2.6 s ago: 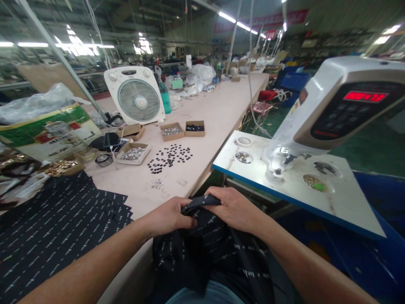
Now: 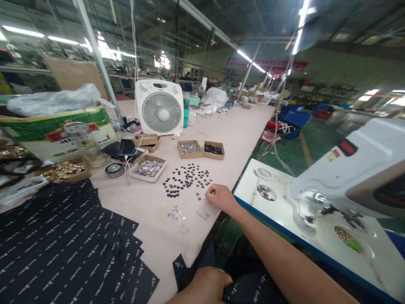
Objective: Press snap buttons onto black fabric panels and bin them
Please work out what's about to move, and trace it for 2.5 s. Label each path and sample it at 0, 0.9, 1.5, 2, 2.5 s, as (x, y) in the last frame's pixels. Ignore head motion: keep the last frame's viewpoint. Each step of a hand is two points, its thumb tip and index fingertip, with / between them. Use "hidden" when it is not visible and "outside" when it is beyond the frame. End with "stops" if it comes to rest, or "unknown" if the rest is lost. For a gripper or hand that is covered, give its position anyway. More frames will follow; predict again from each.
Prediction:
black printed fabric panel: (246, 286) outside outside outside outside
small black snap button: (207, 194) outside outside outside hidden
right hand: (209, 194)/(207, 197) outside outside outside outside

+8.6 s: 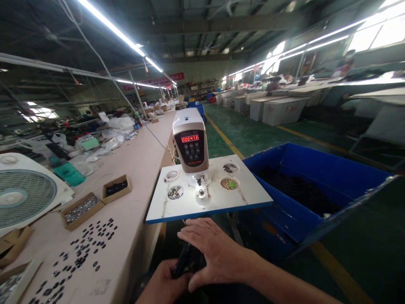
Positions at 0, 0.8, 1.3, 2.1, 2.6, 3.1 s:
black printed fabric panel: (187, 262) (204, 237) (200, 210) (201, 212) stops
left hand: (197, 275)/(191, 286) (205, 216)/(206, 217) (203, 192)/(204, 193) (202, 189)/(202, 192) (202, 190)/(201, 193) (198, 190)/(196, 191)
right hand: (192, 283)/(179, 235) (205, 206)/(205, 214) (203, 187)/(202, 189) stops

